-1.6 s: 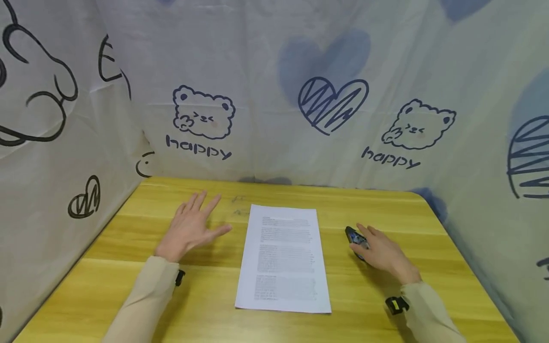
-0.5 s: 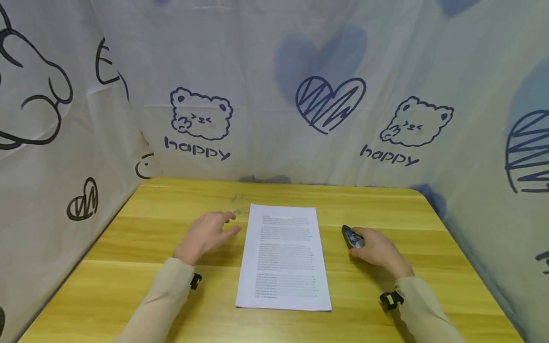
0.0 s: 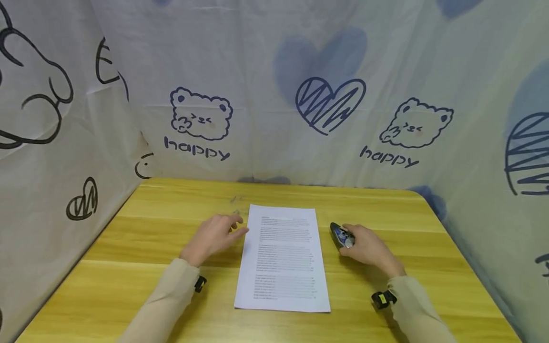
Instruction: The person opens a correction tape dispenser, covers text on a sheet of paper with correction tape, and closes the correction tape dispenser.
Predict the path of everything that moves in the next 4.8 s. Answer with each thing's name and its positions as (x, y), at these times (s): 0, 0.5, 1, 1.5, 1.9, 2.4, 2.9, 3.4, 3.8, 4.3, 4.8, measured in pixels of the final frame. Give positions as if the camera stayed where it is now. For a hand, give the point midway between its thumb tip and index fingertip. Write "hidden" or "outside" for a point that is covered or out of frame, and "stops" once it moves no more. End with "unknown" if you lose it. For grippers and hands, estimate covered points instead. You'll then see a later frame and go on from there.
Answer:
blue correction tape dispenser: (343, 237) (330, 233) (313, 233) (302, 237) (300, 239) (300, 241) (298, 231) (304, 229) stops
small black dispenser cap: (334, 227) (320, 224) (301, 226) (292, 230) (287, 233) (287, 235) (281, 230) (281, 228) (279, 234) stops
left hand: (245, 223) (253, 220) (274, 228) (290, 230) (291, 233) (291, 237) (286, 231) stops
right hand: (336, 233) (324, 230) (305, 230) (293, 234) (291, 235) (291, 236) (288, 230) stops

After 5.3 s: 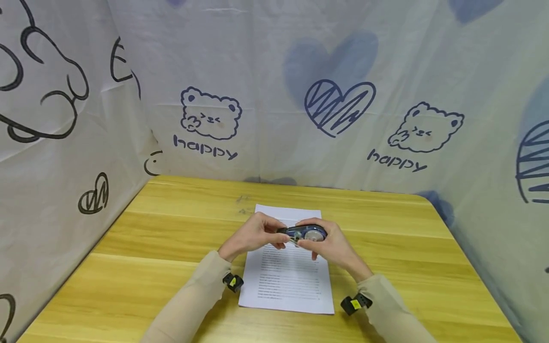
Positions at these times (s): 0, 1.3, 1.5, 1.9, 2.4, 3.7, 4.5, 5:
blue correction tape dispenser: (307, 233) (316, 227) (317, 226) (320, 225) (321, 222) (300, 220) stops
small black dispenser cap: (281, 232) (272, 225) (271, 225) (265, 224) (251, 226) (233, 223) (230, 224) hidden
left hand: (288, 233) (277, 229) (277, 227) (272, 227) (260, 226) (240, 227) (237, 227) (241, 218)
right hand: (293, 231) (302, 224) (304, 223) (309, 220) (312, 217) (295, 219) stops

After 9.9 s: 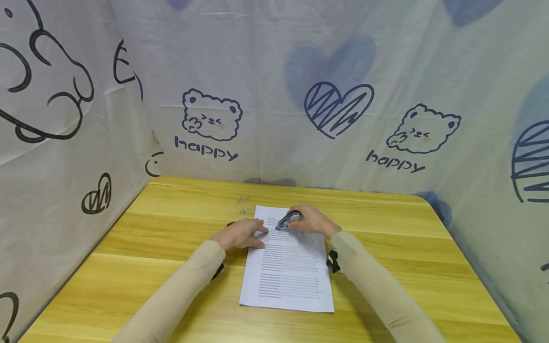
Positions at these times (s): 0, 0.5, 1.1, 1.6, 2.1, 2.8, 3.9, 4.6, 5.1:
blue correction tape dispenser: (289, 220) (291, 220) (292, 218) (294, 219) (295, 219) (296, 219) (301, 219) stops
right hand: (285, 217) (286, 218) (287, 217) (288, 218) (290, 217) (292, 217) (296, 218) stops

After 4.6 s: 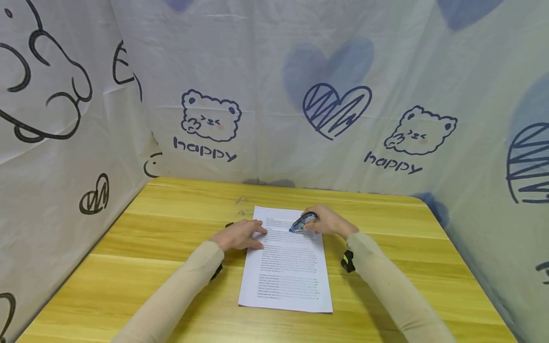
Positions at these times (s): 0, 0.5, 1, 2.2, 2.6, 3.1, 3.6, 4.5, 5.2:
blue correction tape dispenser: (304, 221) (304, 222) (306, 221) (310, 222) stops
right hand: (299, 220) (299, 221) (301, 220) (305, 221) stops

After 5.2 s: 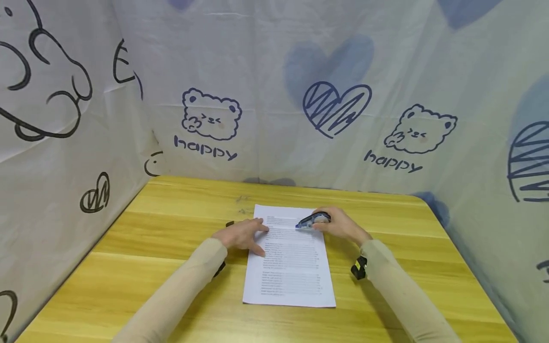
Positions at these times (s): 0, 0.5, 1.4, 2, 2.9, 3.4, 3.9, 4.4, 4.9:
blue correction tape dispenser: (314, 219) (310, 222) (297, 223) (296, 224) (292, 225) (287, 226) stops
right hand: (308, 218) (304, 221) (293, 221) (291, 222) (287, 223) (283, 224) stops

